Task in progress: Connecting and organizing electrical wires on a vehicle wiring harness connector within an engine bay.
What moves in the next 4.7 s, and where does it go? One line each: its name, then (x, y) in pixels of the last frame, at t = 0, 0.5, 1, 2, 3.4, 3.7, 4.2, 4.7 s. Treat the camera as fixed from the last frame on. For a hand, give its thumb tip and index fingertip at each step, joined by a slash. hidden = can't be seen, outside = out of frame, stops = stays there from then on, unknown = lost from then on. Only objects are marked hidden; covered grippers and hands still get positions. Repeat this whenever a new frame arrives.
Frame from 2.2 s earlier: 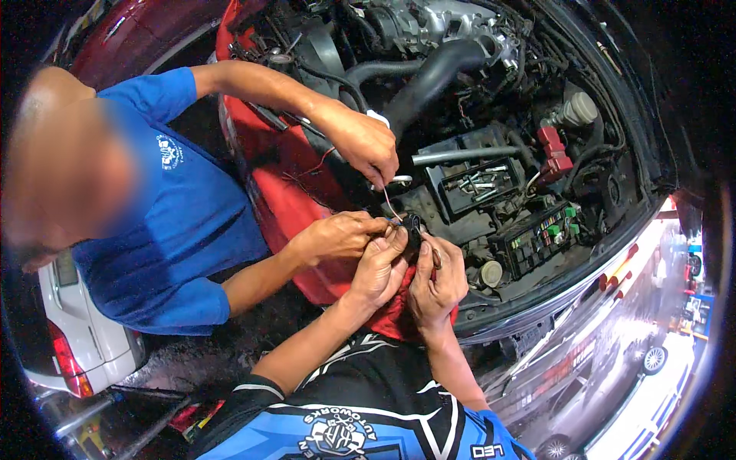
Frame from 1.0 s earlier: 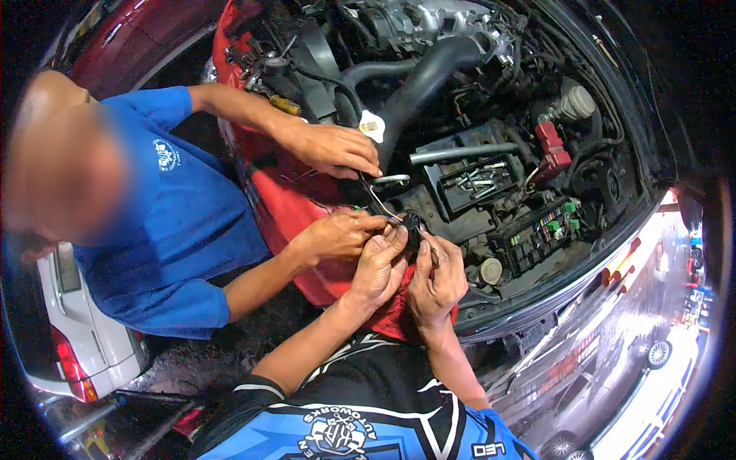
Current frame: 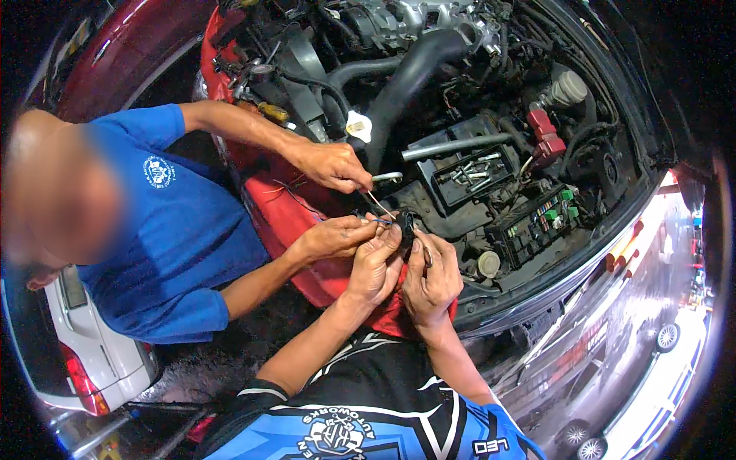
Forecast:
black electrical connector housing: (405, 228) (405, 226) (403, 226) (438, 239) (438, 295) (446, 292) (449, 288) (452, 285)
thin metal pick tool: (424, 252) (424, 251) (423, 250) (469, 234) (471, 282) (475, 283) stops
left hand: (394, 226)/(397, 214) (392, 227)/(398, 215) (389, 226)/(395, 216) (420, 237)/(412, 220) outside outside/(409, 450) outside/(533, 456) (452, 345)/(455, 333)
right hand: (419, 239)/(419, 228) (417, 241)/(419, 230) (417, 239)/(418, 229) (461, 229)/(451, 216) (461, 273)/(448, 261) (468, 274)/(459, 262) (469, 261)/(460, 251) (470, 274)/(457, 264)

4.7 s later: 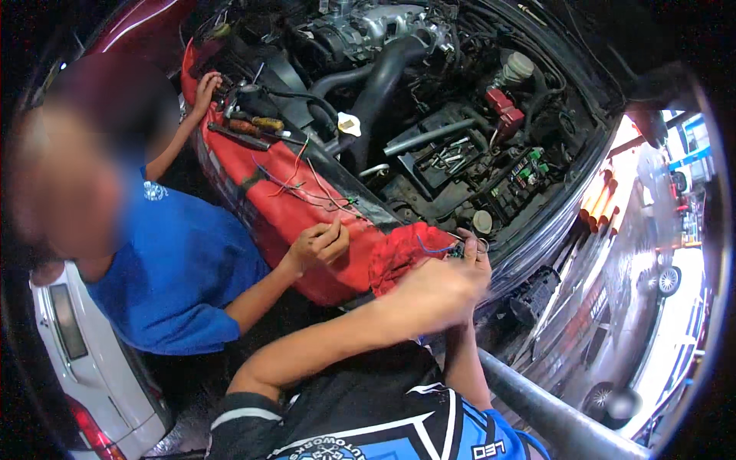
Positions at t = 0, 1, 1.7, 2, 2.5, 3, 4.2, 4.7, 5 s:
black electrical connector housing: (457, 250) (271, 206) (255, 209) (269, 216) (287, 227) (398, 191) (412, 111) stops
left hand: (473, 295)/(472, 284) (265, 198)/(273, 192) (247, 207)/(255, 192) (274, 221)/(259, 197) (287, 232)/(281, 213) (398, 195)/(398, 178) (413, 112)/(408, 102) stops
right hand: (470, 235)/(457, 231) (347, 166)/(356, 168) (353, 179)/(357, 175) (354, 179)/(356, 175) (408, 192)/(413, 186) (445, 154)/(447, 150) (436, 110)/(424, 99) stops

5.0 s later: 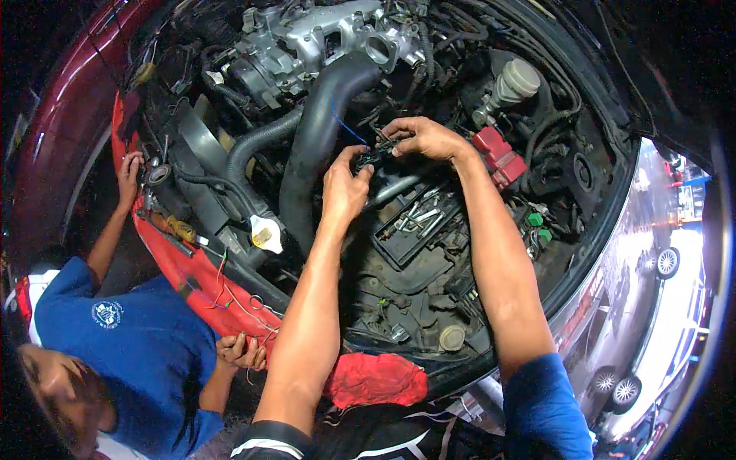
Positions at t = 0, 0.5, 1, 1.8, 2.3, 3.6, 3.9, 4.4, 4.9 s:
black electrical connector housing: (368, 159) (371, 157) (375, 158) (375, 159) (376, 158) (345, 378) (311, 408) (263, 421) (234, 410)
left hand: (370, 163)/(362, 146) (375, 162)/(365, 143) (375, 164)/(367, 147) (374, 164)/(366, 143) (376, 165)/(367, 144) (351, 381)/(353, 365) (314, 409)/(320, 394) (254, 420)/(254, 406) (227, 405)/(232, 398)
right hand: (395, 149)/(380, 135) (393, 148)/(379, 135) (393, 150)/(379, 136) (393, 153)/(377, 136) (394, 153)/(379, 135) (401, 349)/(387, 348) (437, 364)/(427, 348) (388, 359)/(391, 350) (409, 345)/(413, 336)

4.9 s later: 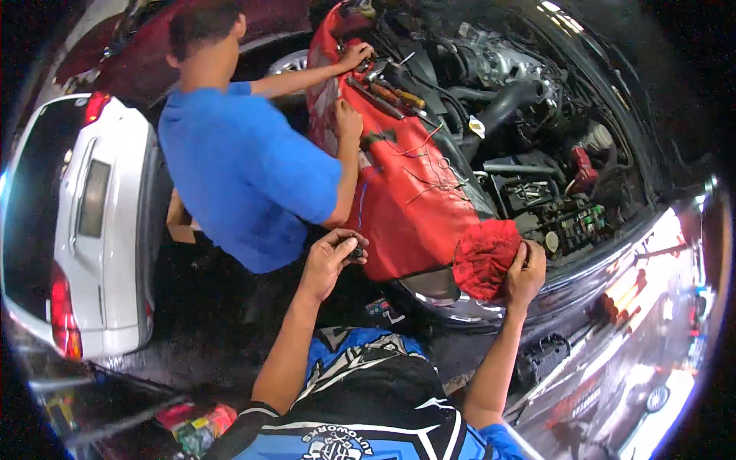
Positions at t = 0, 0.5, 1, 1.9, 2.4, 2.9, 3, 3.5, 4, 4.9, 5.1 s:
black electrical connector housing: (351, 247) (240, 264) (219, 244) (206, 182) (239, 122) (235, 96) (233, 94) (252, 91) (262, 79) (256, 81) (254, 81)
metal pliers: hidden hidden hidden hidden hidden (388, 33) (393, 28) (441, 21) (290, 97) (275, 94) (274, 95)
left hand: (352, 235)/(359, 234) (235, 248)/(240, 247) (213, 232)/(217, 231) (207, 168)/(211, 170) (236, 119)/(244, 111) (239, 95)/(242, 83) (236, 94)/(243, 86) (247, 85)/(261, 83) (261, 82)/(271, 70) (257, 85)/(266, 73) (255, 85)/(264, 72)
right hand: (524, 242)/(527, 239) (530, 236)/(534, 232) (488, 221)/(491, 215) (357, 173)/(362, 173) (376, 53)/(381, 53) (384, 35)/(396, 38) (386, 28)/(399, 33) (446, 15)/(442, 13) (281, 96)/(283, 104) (275, 104)/(280, 82) (276, 104)/(279, 82)

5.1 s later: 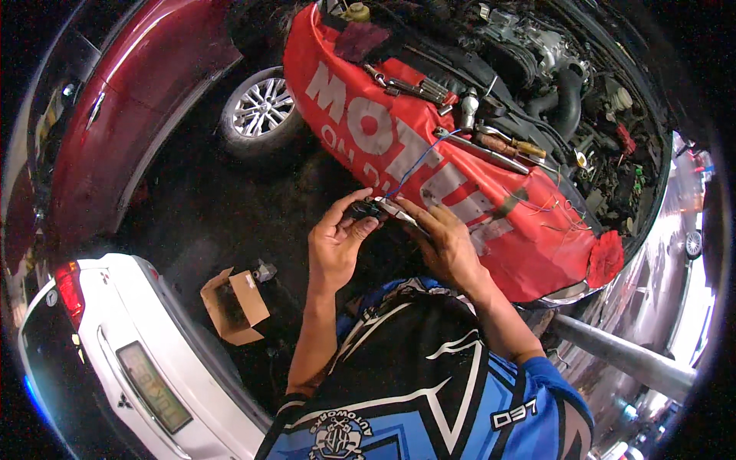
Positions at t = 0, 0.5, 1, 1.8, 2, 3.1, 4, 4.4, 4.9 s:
black electrical connector housing: (366, 210) (364, 212) (361, 215) (345, 222) (320, 234) (306, 244) stops
metal pliers: (404, 216) (403, 218) (400, 218) (380, 222) (357, 232) (338, 246) (339, 245) (352, 220) (367, 212)
left hand: (375, 217)/(368, 188) (373, 219)/(367, 191) (370, 221)/(365, 193) (356, 222)/(352, 203) (329, 234)/(325, 217) (307, 244)/(308, 231) (305, 245)/(303, 230) (304, 242)/(303, 225) (299, 241)/(298, 225)
right hand: (413, 227)/(402, 194) (411, 226)/(403, 200) (410, 228)/(402, 203) (382, 228)/(391, 221) (355, 237)/(365, 231) (342, 252)/(336, 235) (338, 252)/(345, 247) (350, 229)/(360, 228) (361, 216)/(374, 213)

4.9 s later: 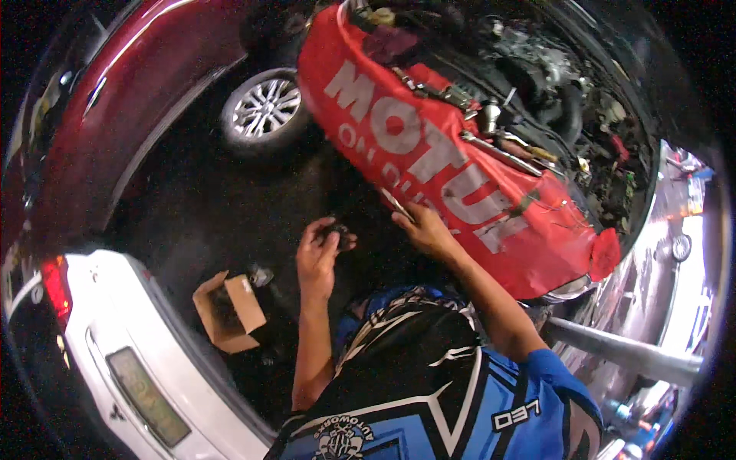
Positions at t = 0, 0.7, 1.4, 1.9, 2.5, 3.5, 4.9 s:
black electrical connector housing: (337, 235) (337, 221) (417, 235) (479, 251) (606, 219) (621, 164) (591, 142)
left hand: (335, 231)/(332, 216) (324, 219)/(329, 209) (408, 228)/(409, 226) (425, 228)/(421, 229) (538, 269)/(531, 265) (599, 179)/(589, 173) (583, 135)/(579, 132)
right hand: (395, 210)/(404, 209) (469, 69)/(475, 55) (417, 242)/(426, 229) (475, 255)/(479, 241) (609, 218)/(608, 205) (621, 169)/(620, 159) (591, 146)/(587, 136)

